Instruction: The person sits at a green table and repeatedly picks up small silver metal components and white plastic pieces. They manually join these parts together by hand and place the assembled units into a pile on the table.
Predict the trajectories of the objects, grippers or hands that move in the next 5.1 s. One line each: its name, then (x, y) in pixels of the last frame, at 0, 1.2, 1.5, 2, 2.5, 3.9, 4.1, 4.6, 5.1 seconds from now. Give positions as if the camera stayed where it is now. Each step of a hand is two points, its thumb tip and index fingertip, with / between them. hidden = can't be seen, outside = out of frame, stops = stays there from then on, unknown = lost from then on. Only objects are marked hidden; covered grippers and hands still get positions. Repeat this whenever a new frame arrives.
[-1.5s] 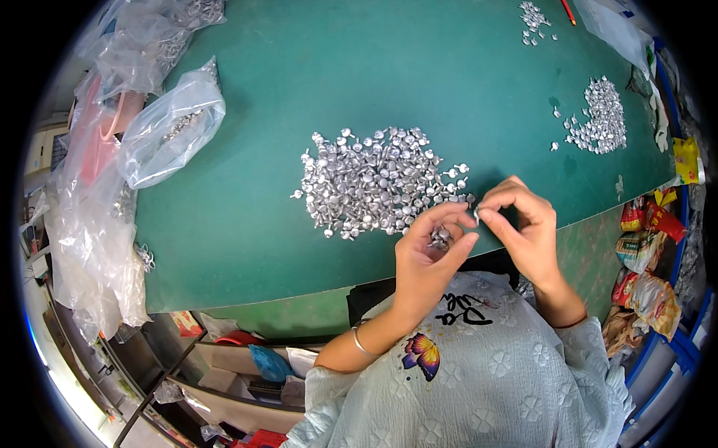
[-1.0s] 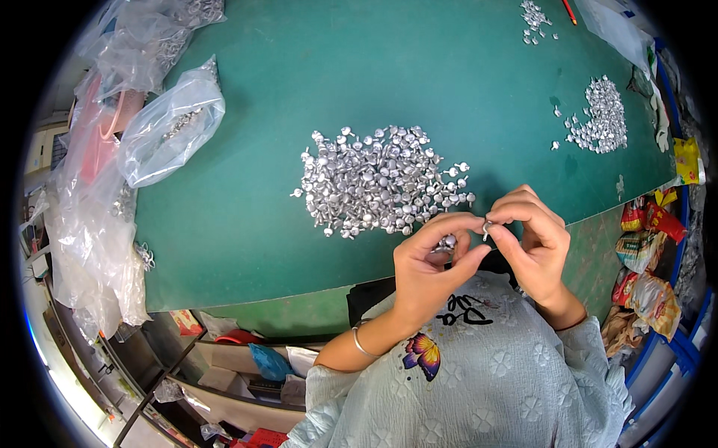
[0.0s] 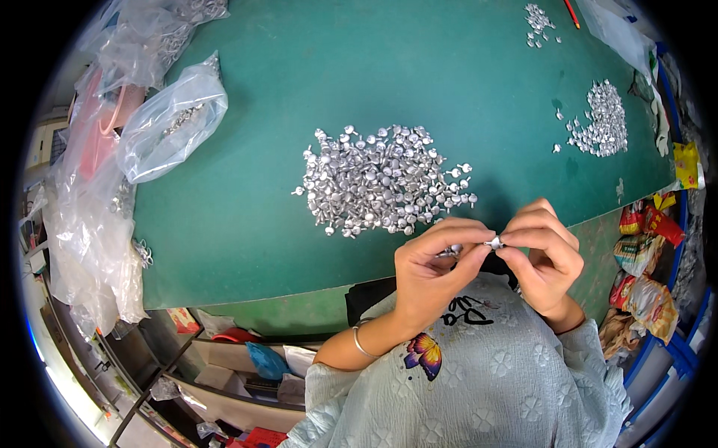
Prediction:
handful of small silver parts: (450, 250) (458, 241) (435, 250) (440, 254) (440, 237) hidden hidden (440, 239) (442, 243)
small silver stemmed cap: (495, 243) (500, 234) (560, 145) stops
small silver stemmed cap: (467, 168) (467, 168) (467, 168) (465, 169) (478, 223) hidden hidden hidden hidden
small silver stemmed cap: (464, 184) (464, 184) (464, 184) (464, 184) (464, 184) (464, 184) (463, 184) (473, 231) (473, 240)
left hand: (481, 249)/(489, 231) (489, 236)/(493, 220) (465, 244)/(466, 223) (467, 250)/(472, 234) (468, 234)/(470, 213) (448, 228)/(465, 214) (456, 234)/(473, 223) (468, 238)/(470, 220) (469, 243)/(471, 229)
right hand: (492, 250)/(506, 237) (497, 240)/(507, 222) (563, 150)/(569, 144) (472, 177)/(475, 161) (482, 229)/(484, 214) (478, 188)/(483, 183) (472, 189)/(476, 184) (483, 233)/(485, 226) (485, 245)/(486, 232)

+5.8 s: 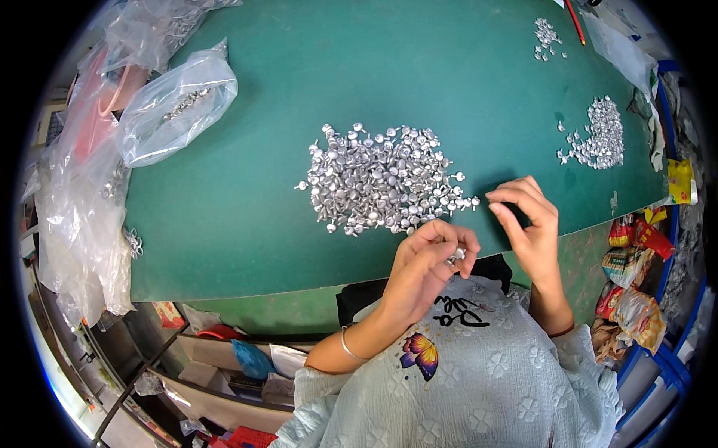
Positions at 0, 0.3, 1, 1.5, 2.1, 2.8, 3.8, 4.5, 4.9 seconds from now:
handful of small silver parts: (454, 256) (452, 254) (447, 249) (443, 253) (432, 245) (440, 252) hidden (437, 246) (434, 246)
small silver stemmed cap: (476, 202) (480, 207) (484, 239) (478, 254) hidden hidden hidden hidden hidden
small silver stemmed cap: (468, 203) (468, 203) (468, 203) (468, 203) (473, 226) (479, 244) hidden hidden hidden
small silver stemmed cap: (460, 177) (460, 177) (460, 177) (460, 177) (460, 177) (460, 177) (461, 180) (469, 245) hidden
left hand: (453, 243)/(457, 246) (455, 242)/(464, 231) (474, 249)/(479, 228) (466, 250)/(470, 248) (463, 242)/(461, 221) (469, 251)/(475, 236) (458, 239)/(470, 238) (456, 242)/(458, 244) (453, 235)/(465, 236)
right hand: (492, 207)/(493, 196) (483, 205)/(485, 198) (484, 246)/(491, 232) (483, 241)/(488, 232) (478, 229)/(484, 220) (483, 254)/(493, 240) (469, 186)/(473, 179) (476, 232)/(479, 220) (467, 194)/(468, 185)

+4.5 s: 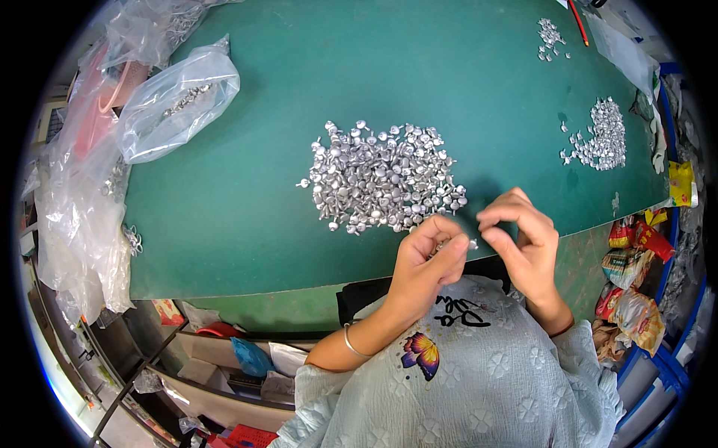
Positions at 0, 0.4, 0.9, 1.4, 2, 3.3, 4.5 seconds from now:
handful of small silver parts: (440, 245) (437, 245) (433, 244) (441, 246) (424, 249) (431, 265) (428, 251)
small silver stemmed cap: (460, 190) (460, 189) (473, 231) (470, 252) hidden hidden hidden
small silver stemmed cap: hidden hidden (454, 206) (454, 206) (465, 215) (450, 247) hidden
small silver stemmed cap: (462, 200) (462, 200) (462, 200) (462, 200) (462, 200) (462, 200) (478, 232)
left hand: (459, 241)/(460, 244) (455, 234)/(468, 235) (467, 239)/(468, 225) (462, 247)/(462, 251) (451, 235)/(456, 227) (440, 235)/(448, 245) (465, 244)/(467, 231)
right hand: (478, 232)/(482, 219) (469, 193)/(471, 185) (482, 235)/(483, 223) (480, 225)/(481, 215) (468, 223)/(473, 211) (478, 211)/(482, 200) (487, 224)/(482, 229)

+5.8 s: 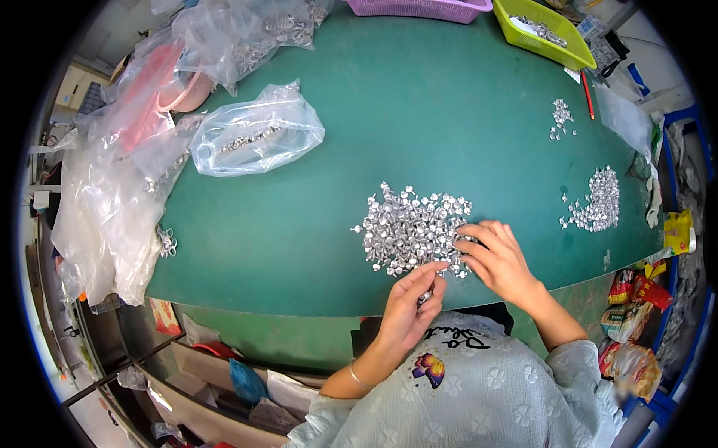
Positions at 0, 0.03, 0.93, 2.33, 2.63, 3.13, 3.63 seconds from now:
handful of small silver parts: (425, 296) (425, 296) (443, 292) hidden hidden hidden hidden
small cluster of silver parts: (458, 246) (462, 250) (489, 244) stops
small silver stemmed cap: hidden hidden (499, 241) (499, 241) (498, 241) (510, 197) hidden
left hand: (430, 274)/(444, 265) (431, 275)/(445, 266) (472, 287)/(474, 276) (459, 266)/(478, 276) (462, 269)/(478, 276) (458, 271)/(473, 278) (447, 264)/(463, 269)
right hand: (466, 262)/(461, 245) (471, 261)/(466, 245) (484, 289)/(488, 280) (505, 235)/(509, 223) (501, 247)/(506, 237) (516, 185)/(517, 187) (495, 175)/(492, 164)

